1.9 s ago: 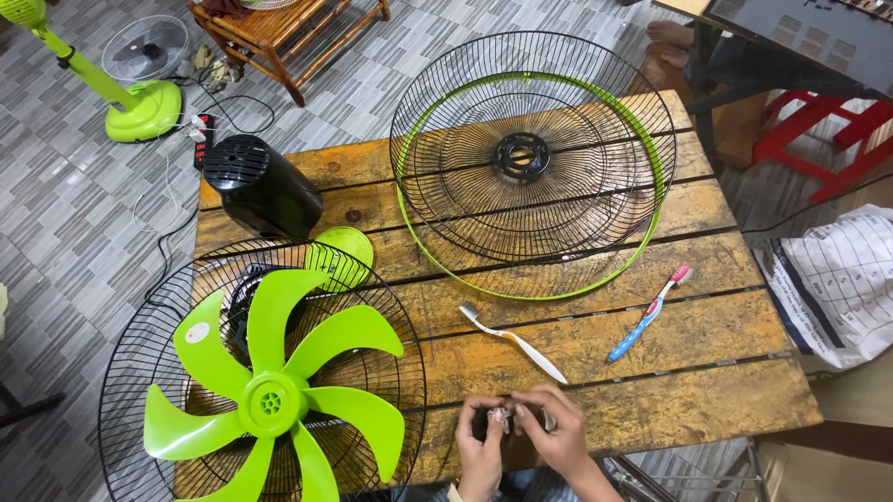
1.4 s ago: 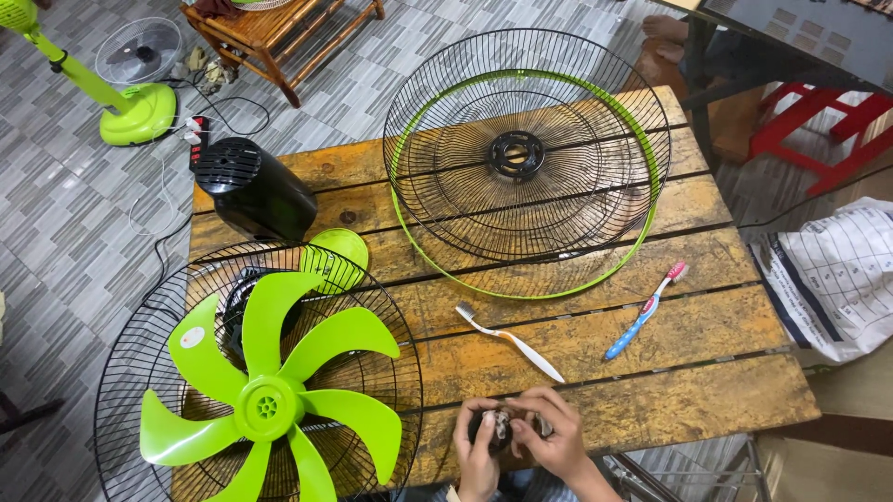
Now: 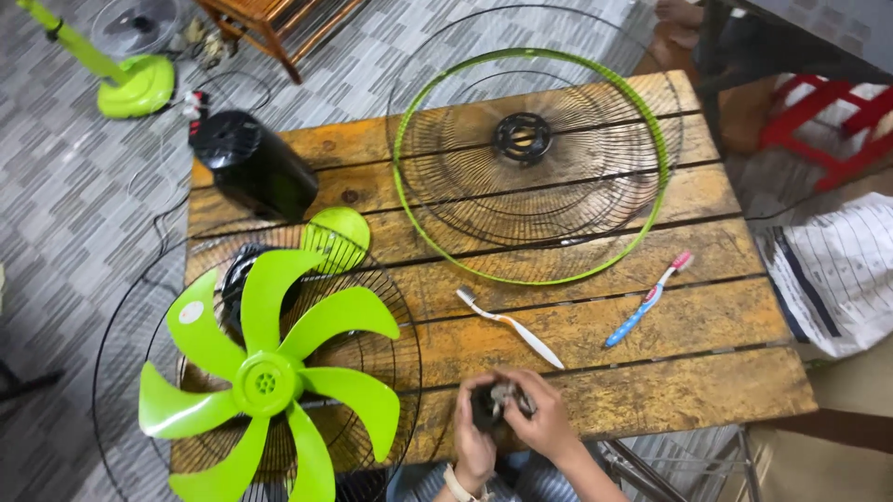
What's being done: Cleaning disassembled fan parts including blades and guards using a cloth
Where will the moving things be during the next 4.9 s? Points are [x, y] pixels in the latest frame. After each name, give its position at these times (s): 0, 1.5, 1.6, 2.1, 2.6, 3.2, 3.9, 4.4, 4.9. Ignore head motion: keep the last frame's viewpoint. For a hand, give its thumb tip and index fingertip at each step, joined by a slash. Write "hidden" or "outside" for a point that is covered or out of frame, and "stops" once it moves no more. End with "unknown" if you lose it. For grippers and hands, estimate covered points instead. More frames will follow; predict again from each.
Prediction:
small black round fan knob: [484, 407] [352, 435] [316, 399] [357, 350] stops
small grey cleaning cloth: [505, 397] [520, 384] [511, 385] [502, 398] [507, 396] [552, 408] [875, 443] [765, 313] [615, 223]
black wire fan guard with open hub: [526, 135] [526, 135] [526, 135] [526, 135] [526, 135] [525, 166] [622, 333] [605, 333] [601, 335]
left hand: [467, 399]/[492, 382] [375, 459]/[371, 444] [331, 415]/[331, 403] [353, 377]/[350, 360] [431, 206]/[423, 210] [430, 276]/[424, 248] [454, 437]/[444, 386] [464, 415]/[460, 363] [456, 430]/[465, 393]
right hand: [505, 402]/[495, 368] [531, 386]/[534, 376] [523, 387]/[523, 378] [513, 401]/[513, 395] [516, 397]/[514, 389] [565, 408]/[552, 389] outside [750, 322]/[753, 303] [612, 222]/[612, 212]

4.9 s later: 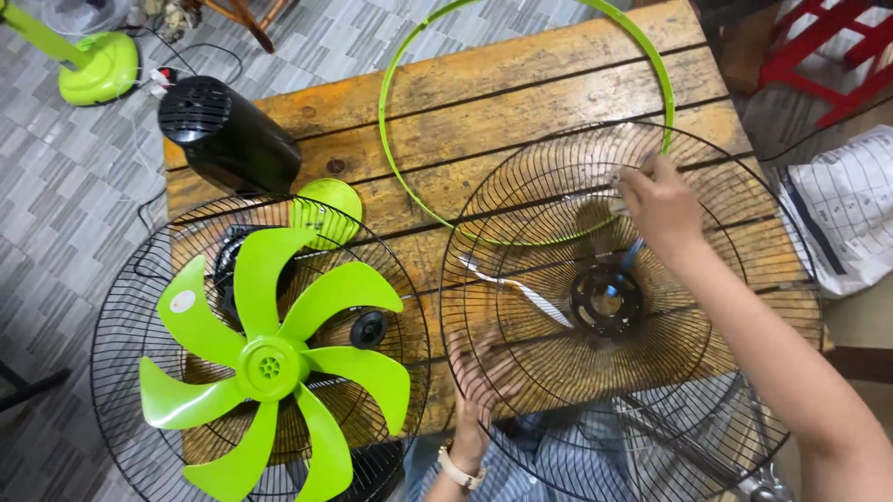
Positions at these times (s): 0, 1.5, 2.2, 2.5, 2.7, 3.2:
small grey cleaning cloth: [628, 184] [501, 275] [568, 170] [571, 173] [535, 191] [471, 358]
left hand: [469, 404]/[475, 367] [490, 403]/[461, 355] [490, 403]/[461, 359] [490, 403]/[461, 355] [492, 403]/[457, 354] [488, 398]/[461, 346]
right hand: [624, 183]/[624, 173] [504, 257]/[491, 260] [578, 191]/[573, 163] [585, 172]/[581, 160] [540, 185]/[533, 182] [485, 360]/[474, 369]

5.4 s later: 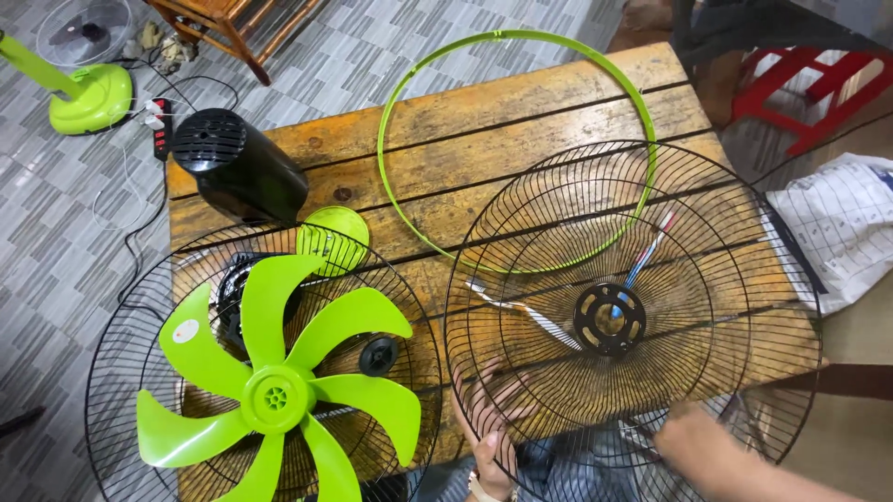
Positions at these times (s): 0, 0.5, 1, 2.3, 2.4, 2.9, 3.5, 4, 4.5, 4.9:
small grey cleaning cloth: [667, 423] [549, 461] [536, 461] [480, 380] [486, 386] [536, 203] [515, 358] [514, 267] [557, 400] [531, 352]
right hand: [685, 445]/[688, 444] [567, 485]/[548, 473] [568, 481]/[536, 470] [495, 389]/[494, 391] [504, 398]/[504, 400] [536, 195]/[536, 204] [527, 367]/[522, 368] [521, 262]/[524, 274] [572, 420]/[574, 420] [545, 345]/[550, 350]

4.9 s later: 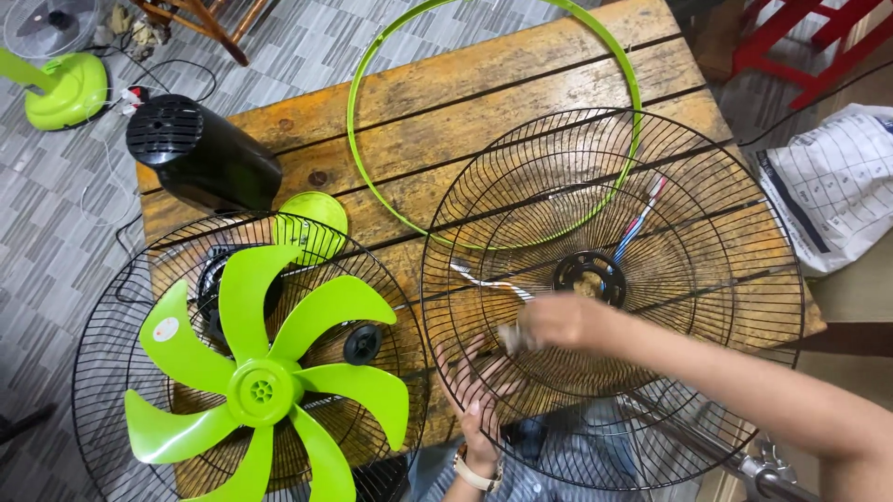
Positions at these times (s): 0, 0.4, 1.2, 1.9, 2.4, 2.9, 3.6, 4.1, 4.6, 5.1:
small grey cleaning cloth: [512, 337] [567, 177] [547, 246] [490, 351] [594, 202] [681, 263] [553, 372] [508, 329] [549, 370] [599, 396]
left hand: [479, 406]/[458, 371] [477, 404]/[441, 366] [465, 414]/[471, 390] [477, 410]/[459, 372] [474, 417]/[459, 386] [477, 415]/[450, 378] [476, 409]/[448, 372] [481, 406]/[444, 362] [484, 410]/[444, 374] [482, 411]/[442, 373]
right hand: [527, 330]/[531, 335] [580, 184]/[577, 183] [549, 237]/[569, 272] [492, 340]/[494, 341] [600, 202]/[607, 205] [687, 284]/[690, 271] [573, 386]/[572, 380] [521, 336]/[509, 328] [561, 373]/[552, 373] [627, 387]/[601, 389]

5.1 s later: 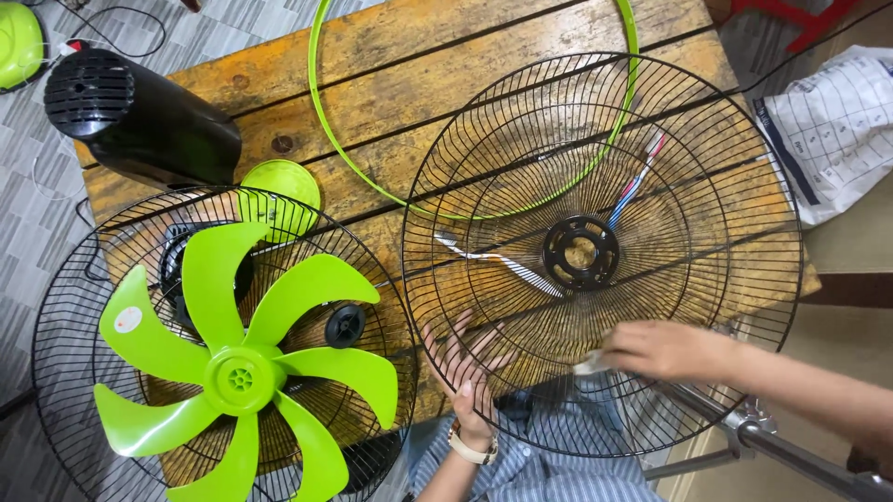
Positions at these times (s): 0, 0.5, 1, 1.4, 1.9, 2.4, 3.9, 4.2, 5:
small grey cleaning cloth: [593, 363] [613, 158] [452, 268] [463, 339] [514, 135] [691, 204] [428, 339] [494, 412] [429, 162]
left hand: [473, 383]/[431, 347] [473, 379]/[431, 346] [476, 381]/[436, 348] [468, 382]/[432, 337] [471, 384]/[426, 346] [472, 389]/[424, 349] [459, 387]/[425, 347] [449, 386]/[421, 347] [460, 382]/[426, 344]
right hand: [622, 352]/[595, 357] [620, 151]/[622, 146] [460, 272]/[452, 279] [481, 350]/[470, 356] [529, 126]/[522, 130] [725, 222]/[716, 200] [438, 351]/[437, 347] [509, 412]/[496, 413] [431, 146]/[431, 148]

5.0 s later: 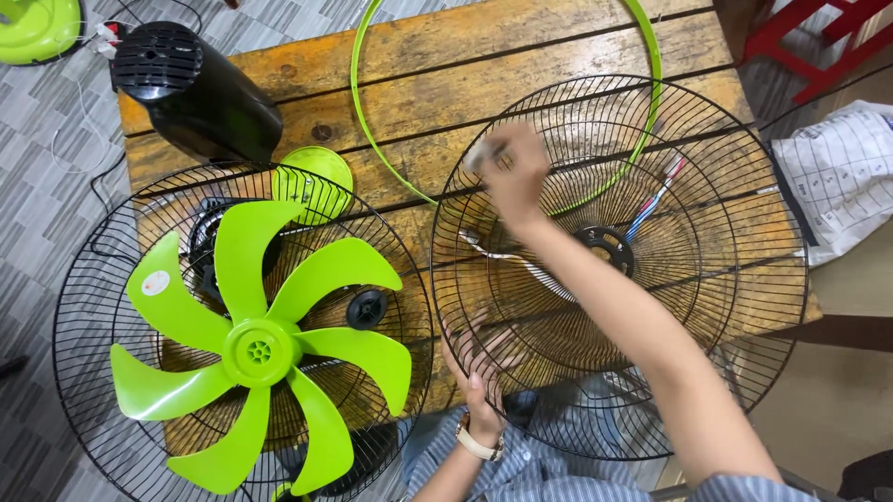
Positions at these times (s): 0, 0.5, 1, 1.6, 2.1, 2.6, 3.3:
small grey cleaning cloth: [479, 156] [527, 115] [522, 119] [444, 282] [573, 435] [702, 368] [457, 175]
right hand: [482, 143]/[484, 143] [522, 113]/[533, 101] [521, 123]/[526, 112] [462, 293]/[453, 296] [597, 435]/[583, 442] [730, 369]/[718, 364] [474, 181]/[482, 182]

